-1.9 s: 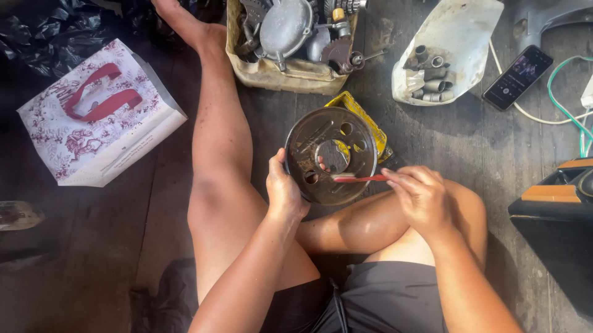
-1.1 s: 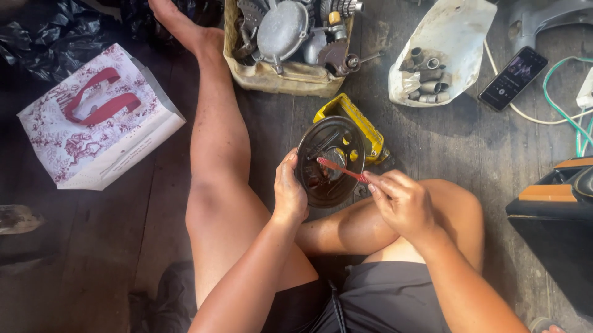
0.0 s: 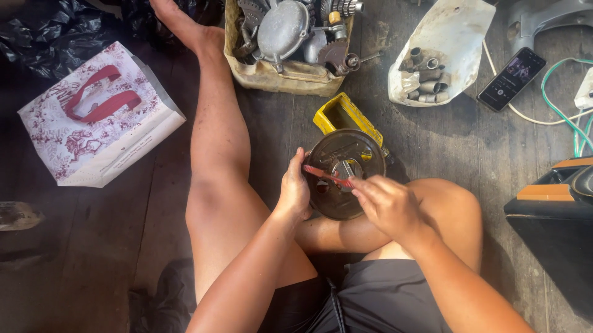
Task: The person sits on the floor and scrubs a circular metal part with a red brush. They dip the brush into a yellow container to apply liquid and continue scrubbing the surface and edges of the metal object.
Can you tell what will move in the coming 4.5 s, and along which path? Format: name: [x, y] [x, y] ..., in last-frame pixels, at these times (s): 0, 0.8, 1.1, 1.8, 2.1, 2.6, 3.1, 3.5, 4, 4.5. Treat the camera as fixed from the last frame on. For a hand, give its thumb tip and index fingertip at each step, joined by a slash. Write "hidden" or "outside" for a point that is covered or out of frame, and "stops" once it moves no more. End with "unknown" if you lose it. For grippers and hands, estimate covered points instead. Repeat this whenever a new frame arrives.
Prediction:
round metal plate with holes: [345, 173] [346, 179] [348, 180] [329, 161] [330, 161] [325, 164] [321, 164] stops
red toothbrush: [335, 179] [371, 149] [358, 159] [361, 167] [368, 159] [355, 164] [356, 164] [345, 173] [351, 171] [341, 181]
left hand: [298, 150]/[316, 150] [305, 147]/[327, 151] [307, 152]/[338, 159] [329, 170]/[334, 156] [337, 176]/[331, 154] [318, 180]/[320, 166] [314, 175]/[314, 163] [306, 174]/[306, 171] [318, 176]/[315, 171] [320, 176]/[316, 172]
right hand: [356, 191]/[351, 184] [383, 171]/[381, 157] [372, 179]/[370, 167] [380, 184]/[373, 172] [385, 179]/[378, 169] [373, 184]/[365, 172] [369, 180]/[363, 172] [358, 190]/[353, 182] [362, 187]/[356, 177] [353, 198]/[347, 187]

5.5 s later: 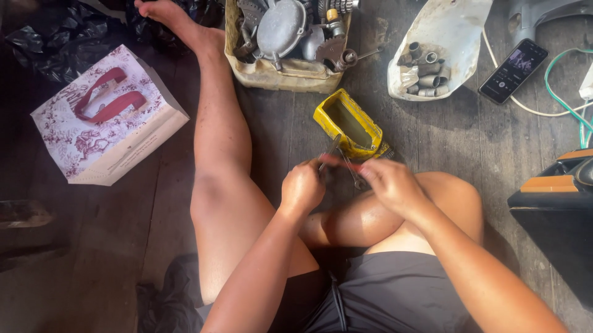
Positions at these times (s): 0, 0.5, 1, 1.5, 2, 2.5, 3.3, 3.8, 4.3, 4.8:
red toothbrush: [350, 166] [360, 147] [347, 173] [358, 155] [347, 166] [360, 156] [353, 160] [350, 162] [347, 166] [357, 152]
right hand: [363, 169]/[360, 175] [374, 155]/[371, 162] [357, 179]/[355, 187] [369, 163]/[368, 170] [358, 176]/[357, 182] [368, 166]/[365, 172] [363, 169]/[360, 176] [361, 168]/[361, 173] [359, 170]/[361, 178] [369, 159]/[368, 168]

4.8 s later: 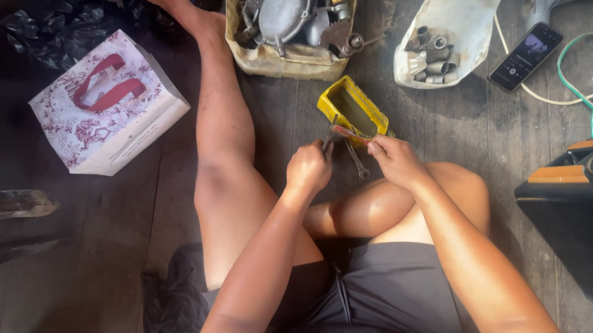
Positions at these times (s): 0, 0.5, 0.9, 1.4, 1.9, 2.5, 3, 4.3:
round metal plate with holes: [329, 144] [333, 146] [336, 149] [336, 152] [338, 153] [339, 152] stops
red toothbrush: [360, 140] [364, 139] [368, 137] [388, 141] [366, 150] [404, 138] [370, 144] [369, 137]
left hand: [329, 148]/[323, 157] [335, 151]/[326, 153] [339, 154]/[327, 152] [341, 161]/[331, 159] [340, 160]/[329, 161] [341, 165]/[329, 165] [339, 156]/[327, 163] [340, 157]/[328, 156]
right hand: [372, 146]/[372, 156] [375, 140]/[376, 153] [374, 135]/[386, 156] [390, 140]/[391, 161] [365, 151]/[380, 166] [414, 127]/[398, 162] [369, 141]/[379, 162] [370, 140]/[383, 158]

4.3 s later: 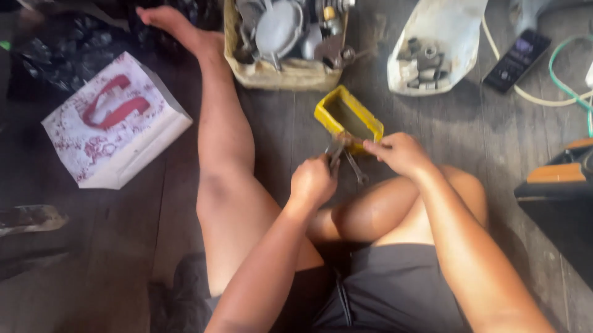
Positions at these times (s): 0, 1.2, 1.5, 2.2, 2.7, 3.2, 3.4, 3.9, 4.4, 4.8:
round metal plate with holes: [334, 155] [336, 151] [335, 150] [336, 146] [318, 137] [322, 138] [325, 139] [325, 141] [327, 143] [333, 146]
red toothbrush: [366, 143] [380, 132] [394, 129] [375, 138] [352, 181] [378, 162] [367, 166] [385, 147] [364, 190] [395, 142]
left hand: [337, 163]/[326, 163] [335, 163]/[327, 163] [334, 163]/[327, 162] [340, 161]/[333, 154] [343, 166]/[325, 149] [346, 178]/[333, 155] [349, 180]/[336, 158] [343, 183]/[335, 159] [347, 188]/[336, 161] [348, 189]/[343, 163]
right hand: [367, 147]/[381, 164] [389, 138]/[377, 150] [383, 139]/[383, 144] [376, 137]/[379, 155] [351, 177]/[372, 177] [375, 159]/[391, 159] [361, 164]/[386, 158] [379, 145]/[402, 147] [361, 194]/[381, 173] [396, 140]/[414, 140]

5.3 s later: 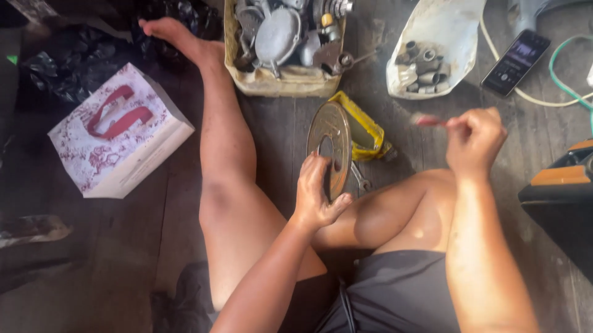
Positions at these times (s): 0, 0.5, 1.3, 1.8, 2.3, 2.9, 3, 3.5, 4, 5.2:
round metal plate with holes: [329, 149] [318, 154] [320, 154] [325, 154] [325, 155] [315, 162] [315, 159] [329, 165] [341, 169] [315, 153]
red toothbrush: [444, 123] [388, 172] [412, 145] [380, 188] [334, 254] [395, 150] [406, 143] [411, 182] [534, 177] [349, 209]
left hand: [355, 195]/[338, 171] [356, 188]/[333, 172] [344, 188]/[331, 179] [344, 190]/[333, 175] [341, 194]/[333, 173] [335, 196]/[329, 179] [334, 194]/[328, 176] [348, 203]/[335, 181] [350, 206]/[345, 187] [347, 187]/[329, 166]
right hand: [449, 121]/[454, 130] [388, 178]/[407, 162] [409, 142]/[426, 151] [409, 198]/[396, 176] [329, 260]/[356, 221] [394, 140]/[418, 158] [408, 132]/[428, 153] [443, 187]/[415, 182] [571, 166]/[486, 185] [350, 206]/[372, 197]

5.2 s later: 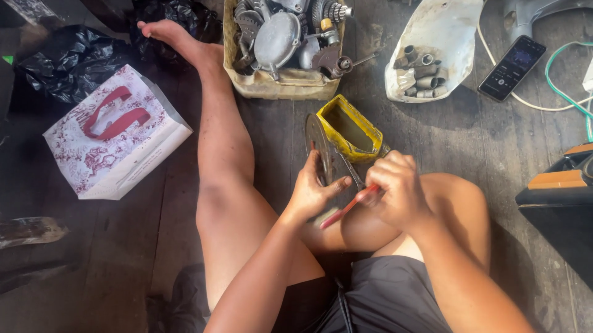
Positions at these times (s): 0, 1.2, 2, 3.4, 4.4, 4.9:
red toothbrush: [352, 204] [384, 156] [398, 145] [397, 154] [354, 200] [379, 171]
left hand: [350, 183]/[332, 162] [349, 183]/[324, 159] [339, 181]/[324, 164] [337, 186]/[325, 164] [346, 195]/[334, 166] [348, 200]/[338, 170]
right hand: [353, 201]/[375, 193] [385, 154]/[407, 155] [397, 144]/[419, 149] [396, 155]/[422, 151] [349, 202]/[377, 183] [372, 162]/[396, 165]

